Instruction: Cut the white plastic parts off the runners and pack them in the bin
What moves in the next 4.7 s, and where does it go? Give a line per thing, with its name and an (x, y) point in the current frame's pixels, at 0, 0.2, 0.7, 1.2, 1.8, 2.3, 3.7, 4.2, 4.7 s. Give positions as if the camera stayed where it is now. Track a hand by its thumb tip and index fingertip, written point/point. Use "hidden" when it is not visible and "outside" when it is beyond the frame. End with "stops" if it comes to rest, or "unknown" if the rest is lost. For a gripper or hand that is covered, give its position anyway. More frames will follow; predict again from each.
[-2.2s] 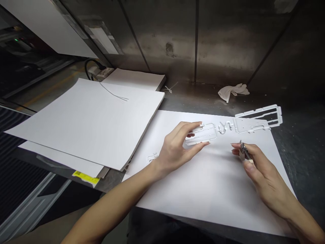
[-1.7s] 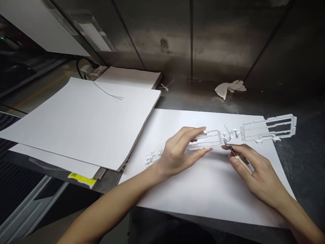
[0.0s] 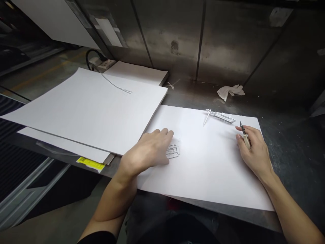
beige-handled flush cutters: (245, 136) (244, 136) (236, 135) (233, 144) (232, 138) (236, 138) (238, 139) (260, 138) (251, 137)
white plastic frame part: (223, 117) (223, 117) (223, 118) (212, 128) (202, 133) (197, 129) (197, 129) (197, 129) (203, 128)
white plastic runner: (208, 113) (208, 113) (209, 111) (201, 116) (203, 118) (198, 115) (198, 115) (198, 115) (208, 117)
left hand: (161, 155)/(167, 148) (162, 147)/(172, 141) (188, 133)/(193, 121) (210, 133)/(202, 124) (210, 139)/(211, 137) (218, 144)/(217, 152) (222, 174)/(225, 145) (222, 161)/(222, 137) (200, 137)/(208, 133)
right hand: (238, 135)/(236, 128) (238, 136)/(235, 129) (231, 136)/(230, 124) (223, 149)/(218, 146) (236, 136)/(222, 134) (238, 140)/(229, 142) (233, 142)/(230, 131) (255, 137)/(254, 129) (245, 135)/(239, 140)

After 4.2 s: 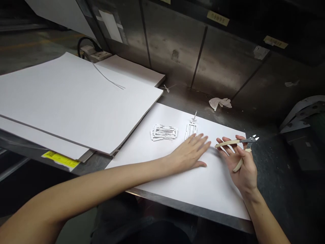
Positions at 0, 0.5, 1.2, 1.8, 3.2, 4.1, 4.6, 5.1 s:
beige-handled flush cutters: (241, 145) (234, 145) (236, 147) (235, 147) (233, 147) (219, 150) (222, 150) (227, 148)
white plastic frame part: (190, 132) (193, 132) (207, 143) (197, 136) (214, 139) (193, 136) (192, 136) (194, 138)
white plastic runner: (194, 119) (198, 122) (225, 139) (211, 131) (197, 134) (179, 124) (180, 118) (206, 129)
left hand: (207, 165)/(209, 143) (189, 141)/(197, 137) (200, 136)/(198, 135) (192, 133)/(192, 132) (195, 133)/(193, 131) (205, 138)/(201, 145) (202, 136)/(193, 138) (202, 142)/(190, 137)
right hand: (236, 144)/(236, 137) (229, 142)/(224, 147) (221, 144)/(222, 146) (221, 144)/(219, 142) (219, 144)/(219, 141) (214, 150)/(206, 148) (228, 143)/(213, 148) (233, 141)/(215, 146)

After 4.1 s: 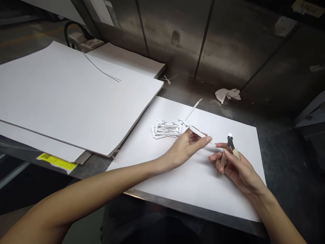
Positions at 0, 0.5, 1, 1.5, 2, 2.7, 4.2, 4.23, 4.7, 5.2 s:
beige-handled flush cutters: (230, 148) (234, 149) (239, 147) (229, 149) (226, 148) (225, 148) (215, 153) stops
white plastic frame part: (200, 134) (199, 134) (202, 136) (204, 135) (206, 140) (205, 141) (169, 127) (169, 127) hidden hidden
white plastic runner: (184, 120) (185, 114) (215, 126) (226, 129) (229, 137) (226, 137) (233, 137) stops
stack of white plastic frames: (166, 129) (166, 129) (166, 129) (166, 129) (166, 129) (166, 129) (166, 129) (166, 129) (165, 134) (174, 128)
left hand: (215, 137)/(209, 144) (212, 134)/(201, 136) (211, 141)/(196, 135) (208, 135)/(203, 131) (210, 138)/(207, 134) (211, 139)/(206, 137) (164, 137)/(173, 116) (163, 137)/(173, 116) (162, 140)/(165, 128) (170, 132)/(174, 129)
right hand: (224, 150)/(215, 146) (241, 142)/(223, 147) (248, 140)/(226, 145) (229, 150)/(218, 145) (225, 150)/(218, 149) (223, 149)/(217, 158) (211, 161)/(210, 147) (211, 161)/(210, 147) (230, 143)/(229, 136) (229, 143)/(232, 133)

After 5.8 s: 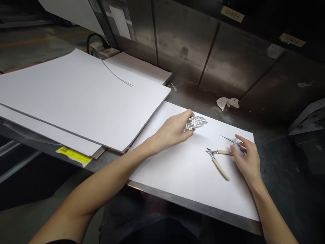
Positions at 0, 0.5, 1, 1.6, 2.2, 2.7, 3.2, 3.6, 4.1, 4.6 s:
stack of white plastic frames: (195, 123) (195, 125) (196, 124) (199, 127) (201, 125) (200, 126) (196, 120) (188, 131) stops
left hand: (191, 130)/(191, 124) (200, 132)/(193, 123) (197, 131)/(194, 124) (198, 132)/(207, 119) (198, 129)/(209, 117) (197, 130)/(205, 119) (191, 128)/(199, 111) (183, 136)/(190, 120) (184, 133)/(193, 119) (185, 133)/(192, 118)
right hand: (232, 146)/(236, 136) (240, 146)/(244, 136) (236, 148)/(242, 138) (235, 146)/(240, 137) (234, 145)/(235, 138) stops

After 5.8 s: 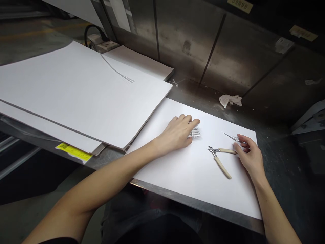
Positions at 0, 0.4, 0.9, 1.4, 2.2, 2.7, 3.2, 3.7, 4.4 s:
stack of white plastic frames: (193, 132) (193, 131) (193, 132) (192, 130) (197, 117) (198, 127) (197, 124) (197, 126) (197, 127)
left hand: (189, 135)/(196, 126) (189, 135)/(196, 122) (188, 136)/(196, 125) (189, 135)/(192, 123) (197, 125)/(195, 114) (199, 133)/(196, 126) (198, 133)/(195, 123) (203, 132)/(197, 123) (203, 134)/(198, 124)
right hand: (235, 143)/(237, 136) (235, 143)/(237, 136) (235, 143)/(237, 136) (235, 143)/(237, 136) (234, 144)/(236, 135) (234, 143)/(236, 135) (235, 140)/(237, 140) (235, 140)/(237, 141) (235, 140)/(237, 143)

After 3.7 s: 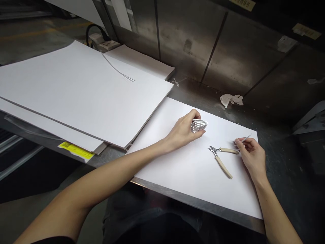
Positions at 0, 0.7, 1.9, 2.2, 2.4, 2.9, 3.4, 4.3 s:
white plastic runner: (240, 142) (237, 142) (235, 142) (235, 142) (234, 141) (232, 142) stops
left hand: (204, 131)/(198, 122) (204, 134)/(199, 124) (199, 132)/(200, 120) (201, 133)/(199, 120) (198, 135)/(199, 118) (197, 133)/(200, 119) (196, 132)/(202, 122) (199, 128)/(195, 117)
right hand: (236, 140)/(238, 141) (236, 140)/(238, 143) (237, 140)/(237, 141) (239, 139)/(240, 136) (244, 138)/(242, 136) (242, 139)/(247, 135) (242, 139)/(242, 138) (241, 139)/(241, 138)

